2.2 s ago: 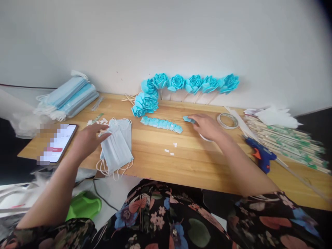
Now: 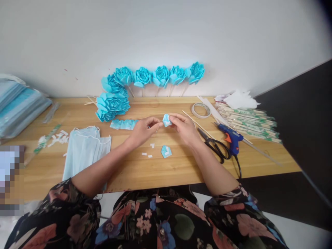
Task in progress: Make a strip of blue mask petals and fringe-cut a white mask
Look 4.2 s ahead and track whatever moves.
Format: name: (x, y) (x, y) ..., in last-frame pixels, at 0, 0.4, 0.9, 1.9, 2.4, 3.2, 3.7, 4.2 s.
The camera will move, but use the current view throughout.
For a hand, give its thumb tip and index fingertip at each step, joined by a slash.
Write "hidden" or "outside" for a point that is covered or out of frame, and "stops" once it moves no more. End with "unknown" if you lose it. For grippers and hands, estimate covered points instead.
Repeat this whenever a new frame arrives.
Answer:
folded blue mask petal: (167, 120) (158, 125) (158, 128) (159, 129) (159, 128) (157, 128) stops
wooden stick: (198, 124) (198, 124) (198, 124) (198, 124) (198, 124) (198, 126) (214, 126) (234, 127)
left hand: (164, 124)/(161, 128) (159, 126)/(155, 130) (161, 129)/(156, 133) (162, 128)/(157, 132) (160, 129)/(156, 131) (158, 126)/(155, 129) stops
right hand: (169, 117)/(166, 118) (161, 125)/(160, 121) (161, 126)/(158, 119) (162, 124)/(160, 114) (163, 122)/(159, 115) (205, 126)/(206, 129) unknown

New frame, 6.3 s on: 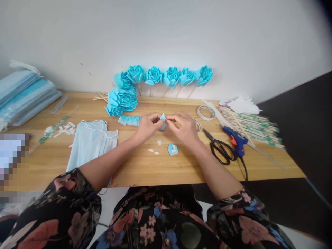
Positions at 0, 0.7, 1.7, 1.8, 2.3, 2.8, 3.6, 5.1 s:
folded blue mask petal: (163, 118) (163, 119) (160, 111) (159, 110) (166, 115) (165, 114) (165, 115) (160, 107)
left hand: (166, 120)/(164, 123) (167, 121)/(164, 124) (162, 111)/(158, 118) (162, 111)/(158, 119) (168, 117)/(163, 124) (164, 117)/(161, 121) (167, 119)/(164, 122) (159, 112)/(157, 117)
right hand: (168, 120)/(165, 120) (169, 120)/(167, 122) (156, 145)/(157, 150) (157, 143)/(155, 145) (170, 119)/(172, 121) (174, 116)/(172, 116) (169, 121)/(167, 122) (173, 119)/(169, 122)

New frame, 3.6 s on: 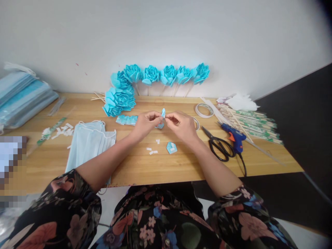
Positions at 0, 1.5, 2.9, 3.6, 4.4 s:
strip of blue mask petals: (132, 120) (132, 120) (145, 123) (147, 119) (148, 120)
folded blue mask petal: (163, 113) (158, 106) (175, 107) (167, 115) (166, 115)
left hand: (165, 118)/(163, 121) (157, 111)/(155, 116) (159, 120)/(159, 121) (159, 111)/(157, 111) (160, 112)/(159, 112)
right hand: (167, 119)/(165, 120) (171, 117)/(167, 120) (181, 107)/(179, 110) (171, 114)/(171, 117) (171, 115)/(171, 118)

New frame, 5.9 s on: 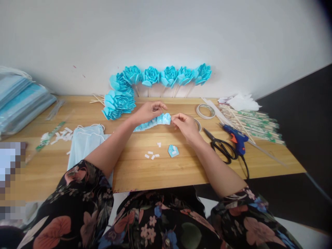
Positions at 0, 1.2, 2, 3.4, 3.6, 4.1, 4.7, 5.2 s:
folded blue mask petal: (167, 119) (169, 118) (171, 127) hidden hidden hidden hidden hidden
left hand: (164, 113)/(166, 111) (166, 118)/(170, 113) (170, 122)/(174, 113) (167, 102)/(166, 110) (155, 134)/(158, 134) (135, 120)/(137, 120) (125, 126)/(124, 128) (126, 120)/(123, 122)
right hand: (172, 118)/(171, 121) (163, 122)/(164, 111) (169, 121)/(167, 110) (175, 117)/(170, 109) (175, 117)/(168, 114) (170, 121)/(166, 122) (169, 123)/(168, 126) (174, 117)/(171, 116)

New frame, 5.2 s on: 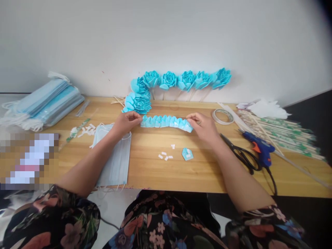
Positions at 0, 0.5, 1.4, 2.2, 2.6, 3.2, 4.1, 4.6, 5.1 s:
strip of blue mask petals: (167, 122) (167, 122) (168, 129) (163, 127) (163, 127) (164, 127) (167, 128) stops
left hand: (143, 120)/(140, 122) (143, 119)/(140, 120) (150, 124)/(146, 130) (179, 137)/(175, 138) (179, 137)/(175, 139) (179, 134)/(179, 134) (184, 131)/(177, 137) (184, 130)/(177, 137) (174, 110)/(164, 125)
right hand: (189, 120)/(186, 120) (194, 118)/(190, 112) (186, 123)/(184, 114) (183, 124)/(181, 116) (193, 116)/(189, 111) (189, 122)/(182, 116) (191, 119)/(186, 112) (190, 120)/(185, 114) (190, 119)/(185, 115)

